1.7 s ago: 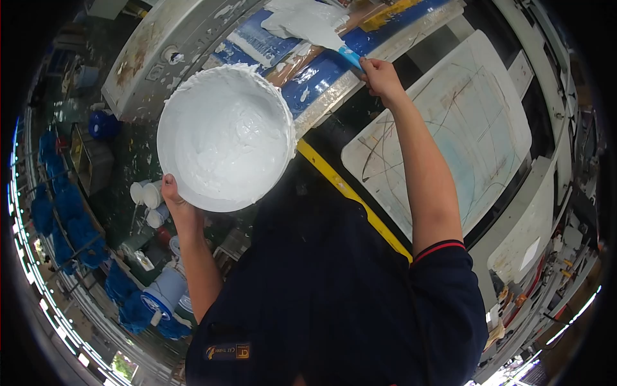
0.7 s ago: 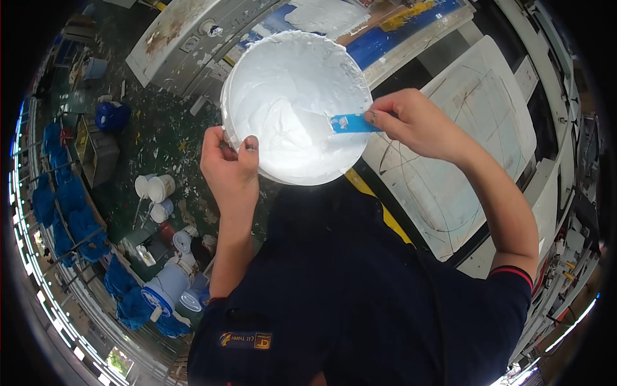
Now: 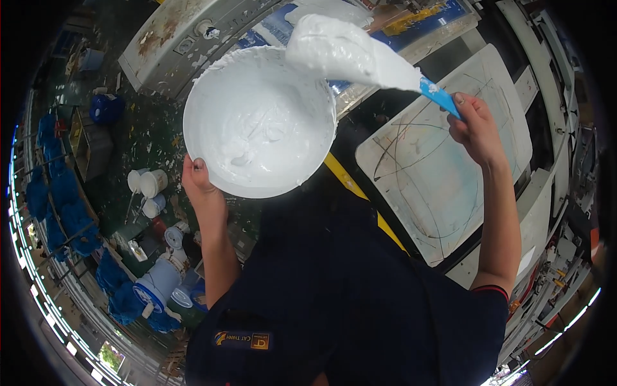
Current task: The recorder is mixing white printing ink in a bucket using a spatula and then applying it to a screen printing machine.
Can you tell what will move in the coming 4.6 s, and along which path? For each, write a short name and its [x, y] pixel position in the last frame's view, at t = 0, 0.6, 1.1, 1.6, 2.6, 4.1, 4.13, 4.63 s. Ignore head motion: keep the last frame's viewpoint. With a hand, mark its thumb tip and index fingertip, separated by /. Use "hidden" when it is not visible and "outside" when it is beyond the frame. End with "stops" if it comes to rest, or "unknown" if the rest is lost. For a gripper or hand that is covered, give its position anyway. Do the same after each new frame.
white ink bucket: [259, 123] [256, 124] [251, 122] [253, 122] [261, 108] [416, 175] [430, 181] [540, 290]
blue-handled spatula: [395, 75] [348, 32] [321, 13] [393, 64] hidden hidden hidden [538, 325]
left hand: [197, 153]/[205, 143] [196, 160]/[207, 149] [191, 159]/[203, 147] [199, 162]/[210, 147] [217, 155]/[220, 129] [377, 149]/[364, 129] [399, 151]/[385, 134] [536, 256]/[531, 242]
right hand: [455, 96]/[449, 113] [358, 19]/[352, 12] [327, 32]/[322, 19] [433, 100]/[418, 77] [247, 156]/[255, 146] [464, 246]/[470, 238] [478, 250]/[483, 243] [533, 308]/[536, 307]

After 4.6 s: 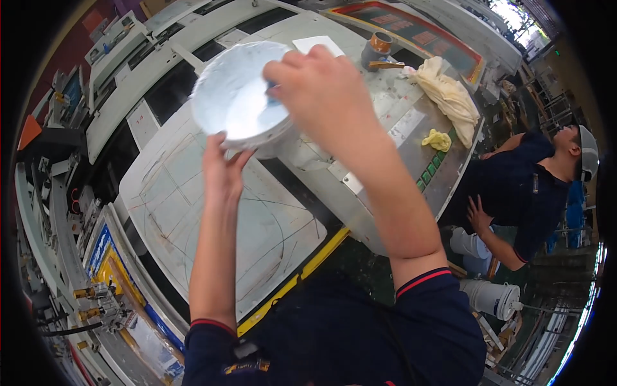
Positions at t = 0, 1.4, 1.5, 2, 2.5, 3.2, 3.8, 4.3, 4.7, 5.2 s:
white ink bucket: [247, 99] [299, 104] stops
blue-handled spatula: [270, 94] [283, 108] stops
left hand: [221, 131]/[226, 130] [281, 314]/[281, 308] [278, 318]/[281, 314] [270, 327]/[273, 323] [227, 363]/[248, 351] outside/[287, 384] outside outside outside [284, 382]/[277, 382]
right hand: [284, 91]/[281, 84] outside outside outside [304, 339]/[304, 336] [328, 343]/[306, 366] [296, 346]/[273, 367] [229, 338]/[235, 328] [255, 323]/[262, 316] [246, 335]/[251, 328]

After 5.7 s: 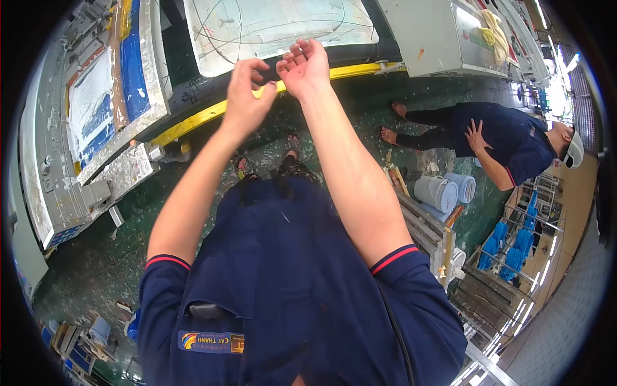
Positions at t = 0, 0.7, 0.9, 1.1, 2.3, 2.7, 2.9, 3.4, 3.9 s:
left hand: [273, 84]/[265, 67] [311, 191]/[323, 181] [265, 135]/[263, 134] [248, 117]/[249, 120] [212, 189]/[215, 192] [212, 125]/[214, 122] [103, 163]/[101, 151] [42, 204]/[33, 194] [39, 210]/[36, 202]
right hand: [310, 39]/[301, 42] [339, 10]/[328, 9] [201, 130]/[197, 117] [174, 238]/[157, 216] [325, 171]/[321, 172] [319, 109]/[316, 110] [258, 60]/[254, 63] unknown

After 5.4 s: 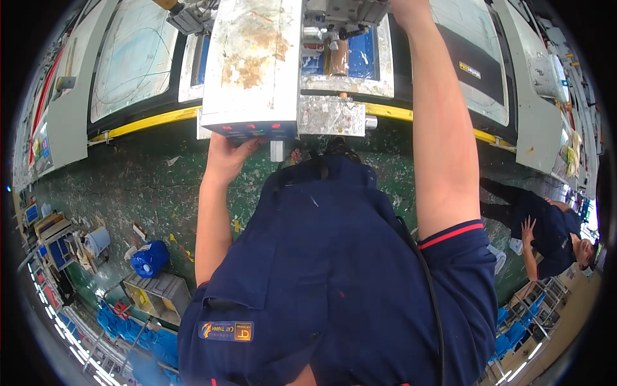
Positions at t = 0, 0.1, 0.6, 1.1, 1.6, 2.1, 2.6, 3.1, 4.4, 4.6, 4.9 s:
left hand: [258, 140]/[249, 116] [259, 141]/[251, 115] [267, 146]/[254, 117] [268, 136]/[257, 113] [261, 138]/[251, 119] [233, 122]/[228, 107] [237, 114]/[231, 99] stops
right hand: outside outside [424, 74]/[427, 67] [381, 177]/[379, 182] [385, 164]/[382, 165] [375, 177]/[373, 181] [374, 179]/[371, 183] [377, 172]/[375, 176] stops

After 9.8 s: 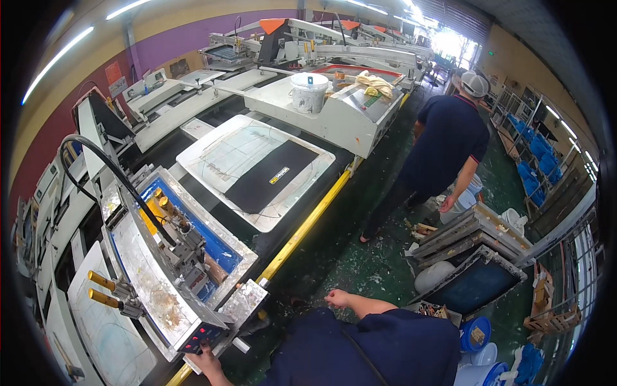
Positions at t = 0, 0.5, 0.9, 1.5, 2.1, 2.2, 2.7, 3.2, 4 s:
left hand: [201, 341]/[191, 336] [201, 342]/[196, 337] [200, 373]/[193, 353] [279, 337]/[298, 341] [319, 175]/[321, 181] [315, 150]/[317, 154] [294, 83]/[291, 91] [297, 86]/[290, 96] [293, 93]/[292, 100]
right hand: [323, 298]/[327, 300] [322, 298]/[326, 300] [329, 294]/[332, 297] [374, 255]/[375, 259] [399, 261]/[399, 265] [399, 272]/[400, 275] [384, 215]/[384, 219] [387, 227]/[387, 233] [389, 228]/[387, 233]

